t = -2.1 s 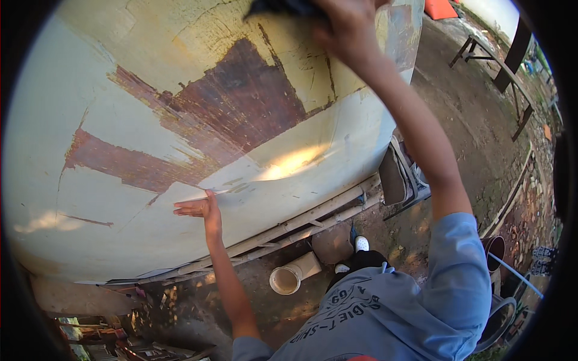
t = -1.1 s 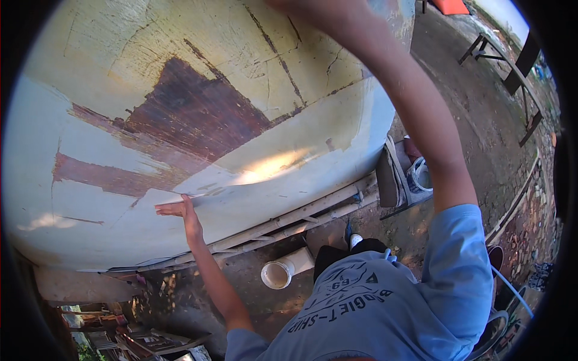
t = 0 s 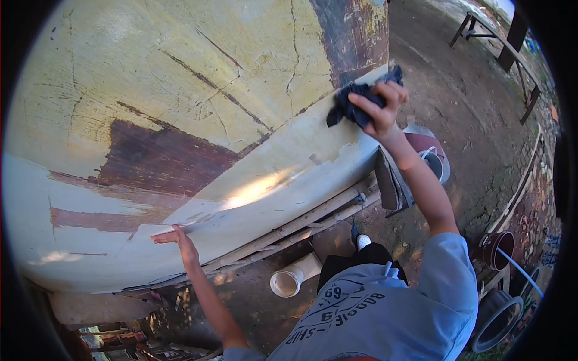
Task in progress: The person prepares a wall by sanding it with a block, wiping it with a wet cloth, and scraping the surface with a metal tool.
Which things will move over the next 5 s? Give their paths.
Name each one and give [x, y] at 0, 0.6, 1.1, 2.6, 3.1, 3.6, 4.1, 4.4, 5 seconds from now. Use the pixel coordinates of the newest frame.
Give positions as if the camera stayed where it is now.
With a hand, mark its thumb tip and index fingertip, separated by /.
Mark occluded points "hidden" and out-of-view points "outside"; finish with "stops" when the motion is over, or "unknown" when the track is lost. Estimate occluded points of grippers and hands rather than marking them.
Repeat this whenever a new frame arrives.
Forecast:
black cloth with yellow sponge: [359, 101] [355, 65] [381, 150] [352, 130] [369, 172] [357, 150] [353, 167] [269, 139] [353, 183]
left hand: [174, 226]/[159, 236] [174, 226]/[156, 238] [162, 233]/[149, 240] [155, 236]/[143, 233] [151, 233]/[150, 222] [150, 234]/[152, 223] [152, 235]/[152, 224] [159, 228]/[148, 229] [159, 232]/[145, 231]
right hand: [352, 111]/[350, 97] [358, 94]/[368, 55] [372, 153]/[381, 149] [350, 136]/[366, 128] [373, 169]/[374, 170] [353, 153]/[365, 148] [354, 167]/[355, 167] [269, 151]/[297, 135] [354, 180]/[355, 180]

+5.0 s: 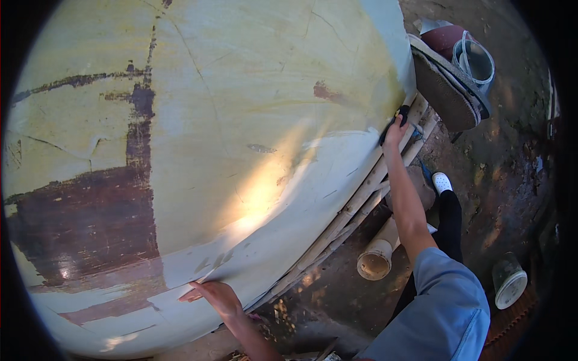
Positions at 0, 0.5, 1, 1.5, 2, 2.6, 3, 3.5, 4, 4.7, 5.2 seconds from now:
black cloth with yellow sponge: [398, 118] [188, 169] [387, 136] [288, 152] [365, 147] [294, 175] [83, 270] [124, 266] hidden hidden hidden
left hand: [190, 289]/[182, 289] [187, 281]/[185, 281] [185, 289]/[183, 283] [190, 280]/[188, 282] [184, 289]/[183, 284] [195, 272]/[195, 274] [215, 241]/[202, 263] [209, 243]/[200, 258] [213, 246]/[200, 257] [229, 237]/[209, 257] unknown
right hand: [398, 114]/[399, 114] [212, 177]/[212, 133] [388, 133]/[391, 132] [281, 166]/[302, 145] [365, 149]/[374, 143] [276, 188]/[298, 169] [110, 270]/[73, 274] [142, 259]/[114, 276] unknown

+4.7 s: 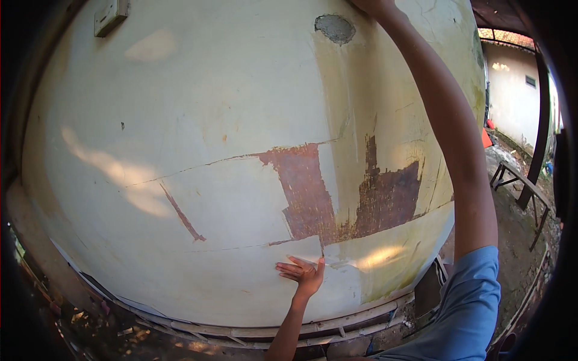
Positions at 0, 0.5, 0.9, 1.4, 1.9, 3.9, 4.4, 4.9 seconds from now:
black cloth with yellow sponge: [326, 48] [315, 7] [304, 46] [289, 101] hidden hidden [345, 275] [376, 340]
right hand: outside [324, 5]/outside outside [300, 110]/[277, 91] outside [327, 198]/[318, 186] [346, 276]/[338, 271] [374, 336]/[376, 330]

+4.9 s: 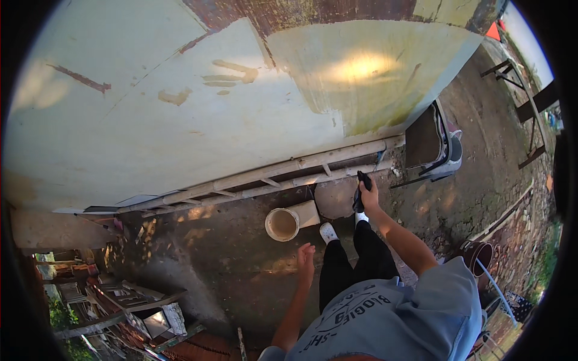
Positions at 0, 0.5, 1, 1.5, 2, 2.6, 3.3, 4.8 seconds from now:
black cloth with yellow sponge: [362, 188] [338, 225] [341, 242] [407, 220] [425, 211] [440, 192] [451, 171] [285, 222]
metal scraper with pale handle: hidden hidden hidden [444, 151] [444, 151] [444, 151] [442, 155] [385, 226]
left hand: [312, 248]/[307, 241] [325, 216]/[347, 216] [319, 230]/[328, 228] [385, 217]/[389, 221] [409, 219]/[406, 224] [430, 214]/[419, 211] [447, 187]/[433, 183] [296, 225]/[285, 225]
right hand: [360, 182]/[363, 175] [343, 230]/[343, 212] [361, 238]/[354, 226] [449, 172]/[445, 174] [466, 156]/[464, 159] [445, 166]/[444, 163] [442, 165]/[442, 166] [394, 224]/[395, 218]

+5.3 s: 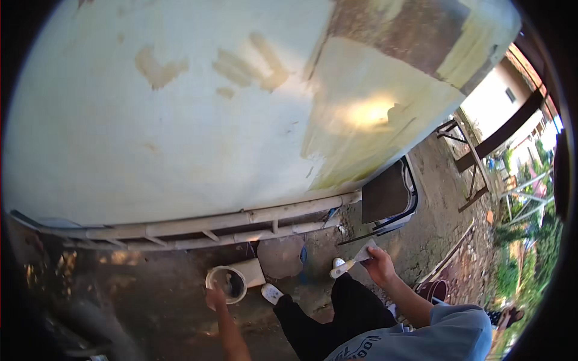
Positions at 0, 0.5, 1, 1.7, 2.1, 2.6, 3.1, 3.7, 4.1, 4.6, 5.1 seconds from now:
metal scraper with pale handle: [357, 258] [386, 250] [412, 132] [395, 96] [401, 93] [405, 91] [405, 92] [401, 91] [402, 89] [404, 82] [402, 88]
left hand: [216, 282]/[213, 290] [222, 273]/[218, 274] [392, 148]/[386, 139] [404, 98]/[392, 82] [413, 93]/[401, 78] [417, 93]/[403, 76] [418, 94]/[404, 78] [415, 95]/[400, 80] [416, 93]/[403, 79] [424, 83]/[408, 67] [418, 90]/[403, 74]
right hand: [374, 248]/[371, 247] [396, 232]/[389, 237] [425, 120]/[418, 121] [413, 82]/[403, 89] [417, 79]/[409, 89] [421, 77]/[414, 87] [421, 79]/[414, 91] [416, 80]/[410, 93] [418, 77]/[414, 92] [423, 67]/[416, 83] [419, 76]/[413, 90]

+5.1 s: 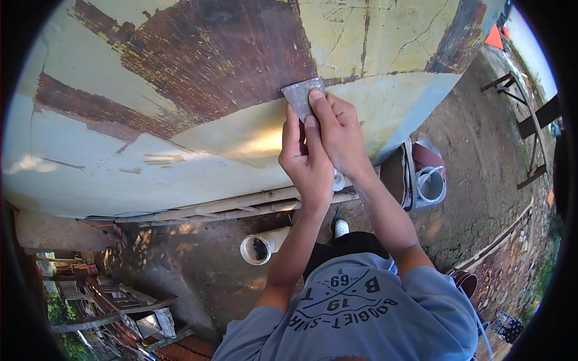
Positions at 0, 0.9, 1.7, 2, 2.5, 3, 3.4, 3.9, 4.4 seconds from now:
metal scraper with pale handle: [309, 108] [308, 110] [307, 107] [325, 125] [344, 156] [354, 165] [350, 136] [272, 48] [275, 34]
left hand: [312, 117]/[297, 96] [309, 115]/[295, 95] [309, 116]/[298, 97] [319, 116]/[314, 103] [296, 17]/outside outside [283, 93]/[289, 85] [272, 50]/[285, 43] [276, 43]/[288, 33]
right hand: [316, 92]/[309, 117] [314, 88]/[307, 114] [314, 89]/[306, 112] [328, 97]/[318, 120] [345, 126]/[340, 150] [355, 138]/[349, 157] [351, 97]/[340, 114] [275, 27]/[263, 50] [277, 12]/[264, 38]

